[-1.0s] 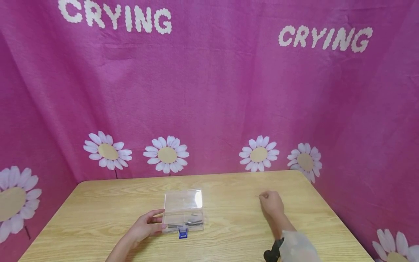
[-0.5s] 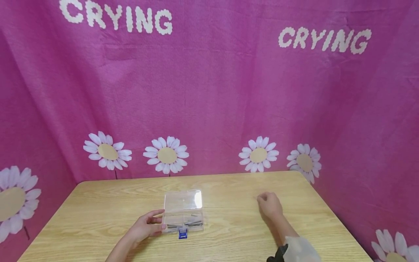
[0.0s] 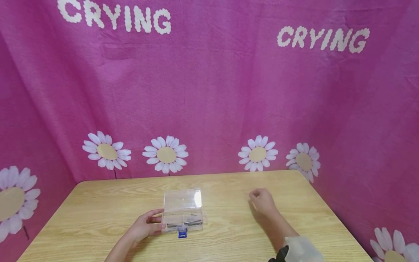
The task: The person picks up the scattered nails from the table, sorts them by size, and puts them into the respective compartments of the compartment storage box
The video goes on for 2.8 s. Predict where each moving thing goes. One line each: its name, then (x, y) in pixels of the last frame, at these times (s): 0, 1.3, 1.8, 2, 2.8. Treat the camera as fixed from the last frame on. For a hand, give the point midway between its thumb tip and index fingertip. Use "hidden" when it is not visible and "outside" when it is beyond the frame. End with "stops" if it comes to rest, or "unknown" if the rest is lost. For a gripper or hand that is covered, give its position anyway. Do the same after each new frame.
small metal nail: (249, 198) (222, 201) (207, 207) (203, 210) (196, 214)
right hand: (251, 192) (226, 197) (212, 204) (208, 206) (203, 210)

